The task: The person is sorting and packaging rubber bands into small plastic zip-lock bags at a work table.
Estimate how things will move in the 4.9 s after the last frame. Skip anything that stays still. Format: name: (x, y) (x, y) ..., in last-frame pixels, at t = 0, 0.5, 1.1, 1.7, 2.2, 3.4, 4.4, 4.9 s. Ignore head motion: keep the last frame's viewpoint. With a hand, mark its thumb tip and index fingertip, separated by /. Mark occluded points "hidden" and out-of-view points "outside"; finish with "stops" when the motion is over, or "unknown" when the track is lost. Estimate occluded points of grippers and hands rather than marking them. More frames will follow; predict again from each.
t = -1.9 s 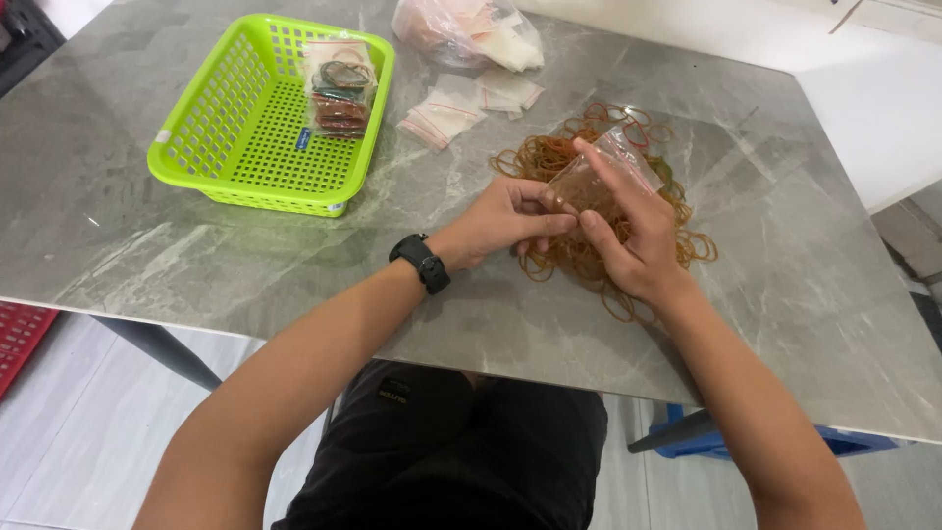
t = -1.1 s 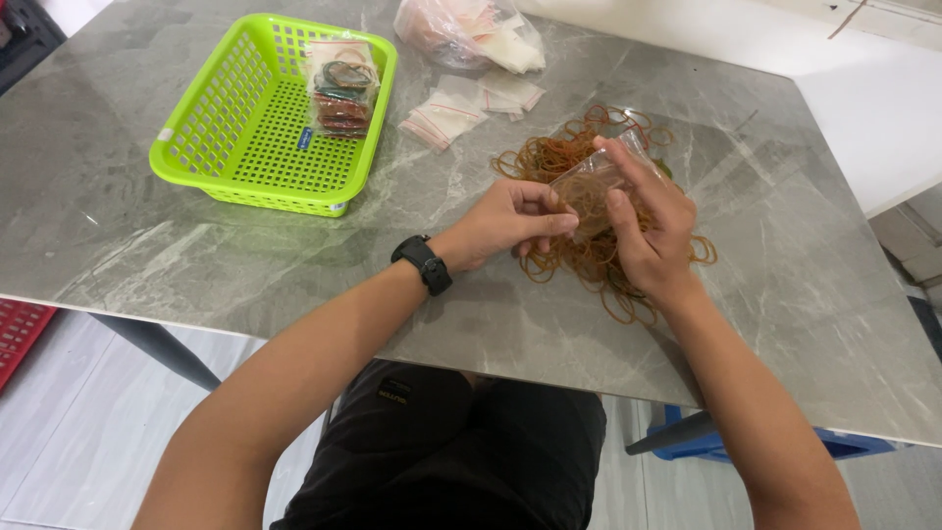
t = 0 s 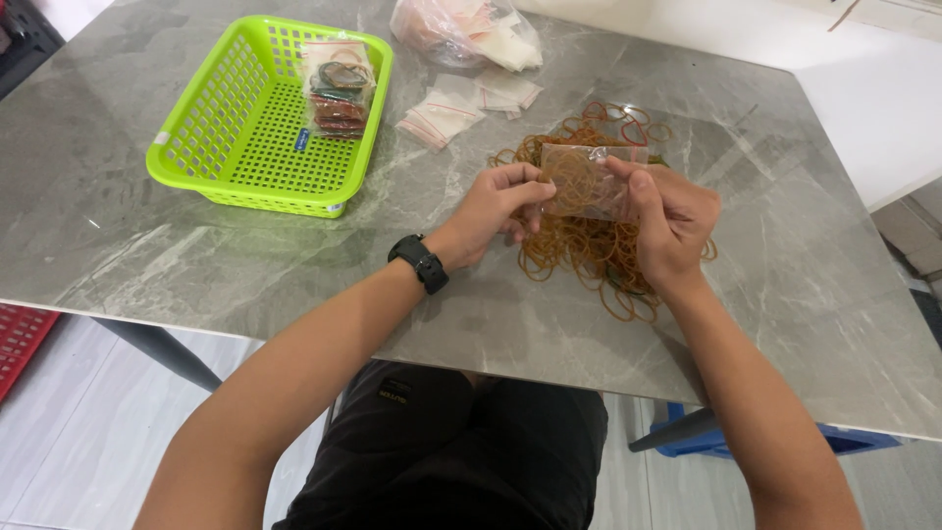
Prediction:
small zip-lock bag with rubber bands: (590, 181) (586, 183) (590, 186) (571, 203) (564, 220) (551, 211) (542, 222) (541, 217)
left hand: (555, 189)/(547, 195) (550, 191)/(542, 196) (551, 196)/(547, 197) (562, 193)/(561, 183) (568, 196)/(569, 190) (557, 168)/(561, 184) (553, 175)/(552, 194) (546, 168)/(543, 187)
right hand: (638, 168)/(610, 186) (642, 161)/(611, 175) (651, 160)/(622, 191) (622, 168)/(595, 163) (591, 180)/(575, 182) (574, 197)/(562, 230) (550, 222)/(549, 255) (547, 223)/(547, 256)

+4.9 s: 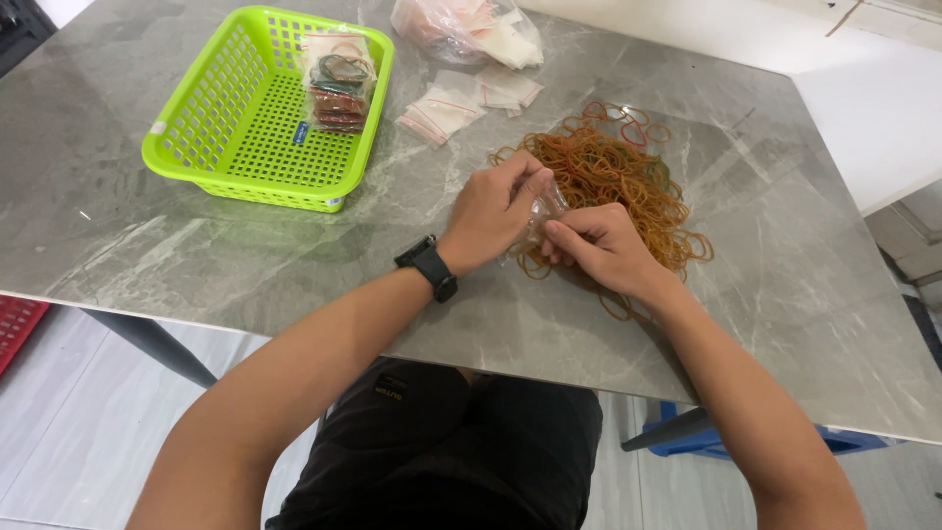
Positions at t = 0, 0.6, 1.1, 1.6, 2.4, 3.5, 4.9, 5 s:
small zip-lock bag with rubber bands: (542, 216) (547, 224) (551, 227) (550, 230) (553, 220) (553, 226) (400, 41) (379, 9)
left hand: (547, 168)/(543, 187) (566, 189)/(560, 192) (566, 205)/(557, 209) (566, 209)/(559, 210) (560, 191)/(548, 192) (568, 205)/(554, 203) (378, 17)/(391, 32) outside
right hand: (548, 222)/(547, 256) (536, 244)/(531, 268) (532, 249)/(533, 273) (528, 256)/(529, 277) (541, 249)/(544, 272) (541, 229)/(563, 256) (598, 179)/(598, 198) (596, 181)/(598, 203)

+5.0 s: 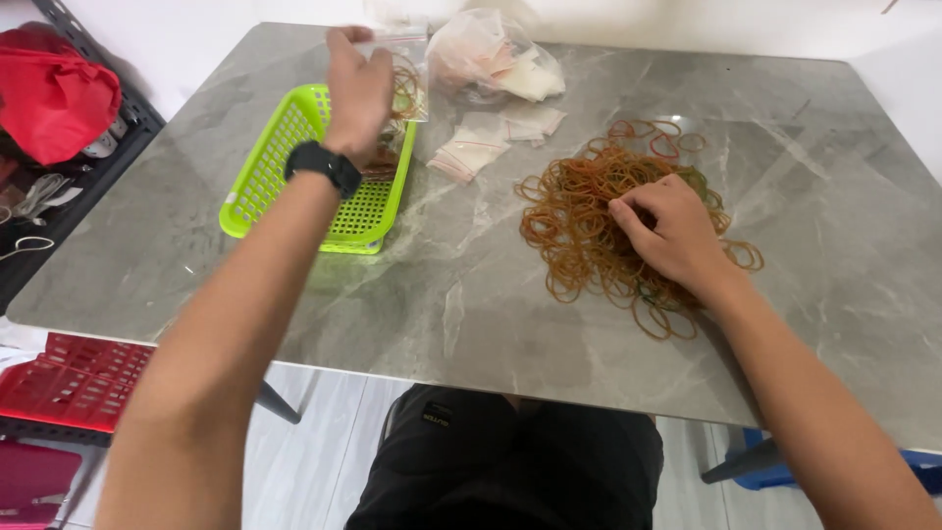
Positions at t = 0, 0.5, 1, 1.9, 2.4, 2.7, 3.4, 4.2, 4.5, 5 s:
small zip-lock bag with rubber bands: (400, 77) (388, 120) (384, 122) (389, 119) (387, 119) (388, 121) (387, 117) (387, 117) (387, 117) (361, 115)
left hand: (376, 58)/(371, 36) (382, 92)/(335, 69) (380, 89)/(362, 97) (386, 94)/(351, 112) (395, 152)/(392, 116) (398, 159)/(393, 101) (393, 182)/(386, 85) (350, 119)/(361, 132) (387, 106)/(395, 65) (401, 137)/(403, 118)
right hand: (615, 204)/(621, 225) (609, 209)/(611, 227) (609, 212)/(609, 228) (605, 218)/(606, 229) (604, 221)/(604, 230) (602, 223)/(604, 230) (600, 226)/(601, 232) stops

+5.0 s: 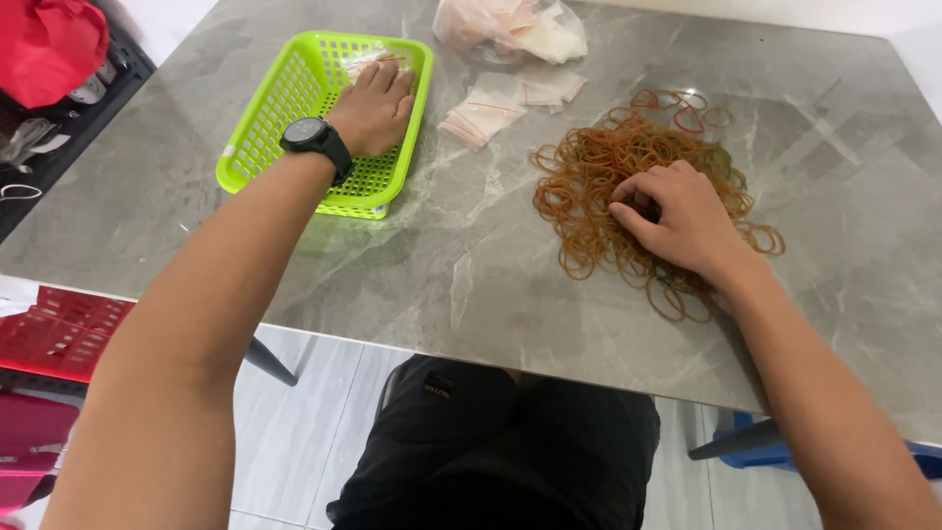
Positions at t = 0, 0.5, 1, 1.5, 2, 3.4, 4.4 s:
small zip-lock bag with rubber bands: (368, 66) (366, 39) (382, 68) (385, 67) (382, 84) stops
lime green plastic basket: (327, 124) (322, 100) (325, 126) stops
left hand: (410, 94)/(413, 73) (371, 37)/(356, 18) (374, 71)/(338, 63) (400, 61)/(333, 40) (493, 127)/(514, 78) (523, 141)/(505, 115) (508, 150)/(515, 151)

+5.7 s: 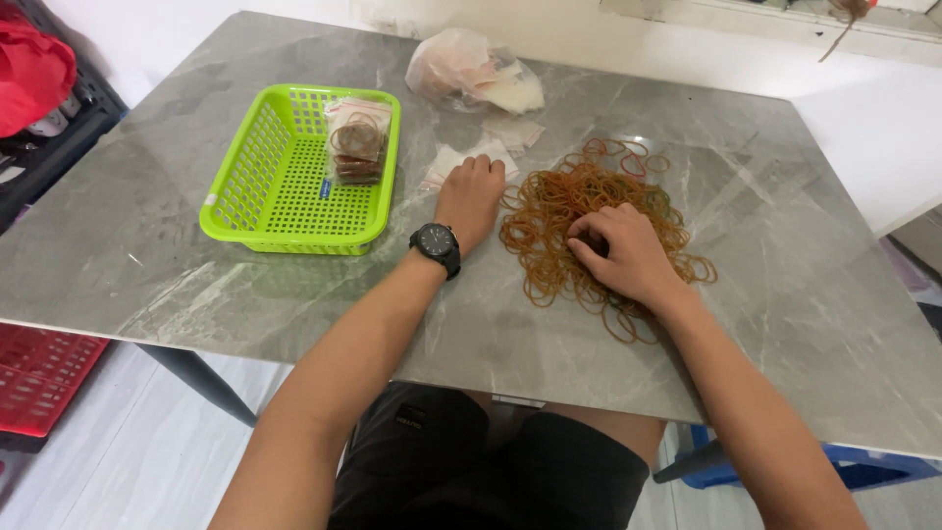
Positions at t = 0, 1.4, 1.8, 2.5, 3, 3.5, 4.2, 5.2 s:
empty clear zip-lock bag: (495, 155) (505, 162) (508, 162) (518, 160) (522, 178) (539, 192) stops
left hand: (489, 191)/(491, 185) (500, 192)/(498, 188) (501, 193)/(499, 187) (514, 181)/(513, 174) (518, 185)/(525, 165) (531, 195)/(538, 177) (530, 192)/(537, 172) (534, 191)/(532, 181)
right hand: (571, 242)/(572, 238) (571, 244)/(572, 239) (571, 244)/(573, 238) (570, 232)/(573, 224) (521, 185)/(529, 176) (537, 200)/(543, 206) (538, 200)/(543, 188) (541, 195)/(535, 193)

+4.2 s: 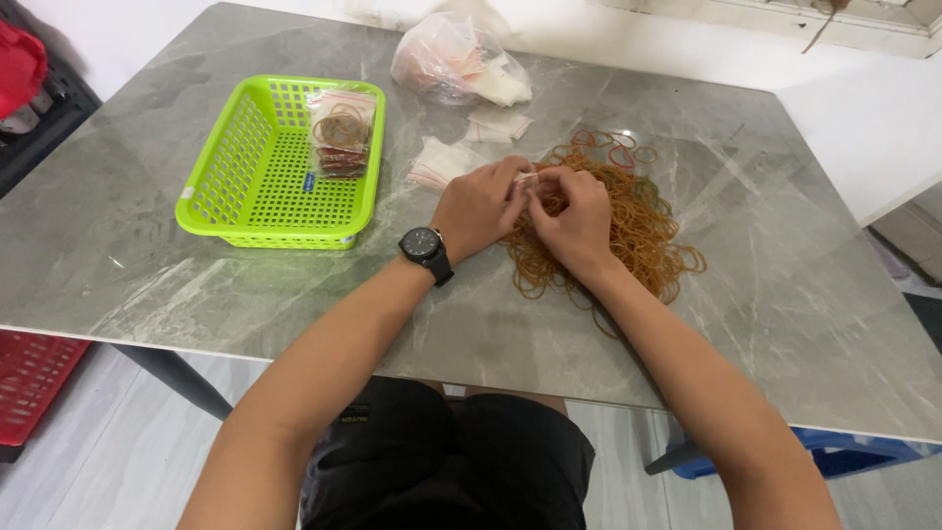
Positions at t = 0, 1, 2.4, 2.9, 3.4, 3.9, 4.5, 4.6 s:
left hand: (521, 186)/(528, 166) (526, 185)/(523, 175) (512, 153)/(487, 139) (519, 171)/(497, 172) (497, 147)/(500, 157) (499, 148)/(504, 161) (546, 212)/(530, 132) (551, 233)/(548, 148)
right hand: (529, 195)/(534, 183) (532, 190)/(526, 187) (550, 179)/(560, 171) (546, 181)/(553, 171) (545, 183)/(552, 173) (545, 186)/(552, 176) (552, 188)/(555, 191) (546, 190)/(548, 177)

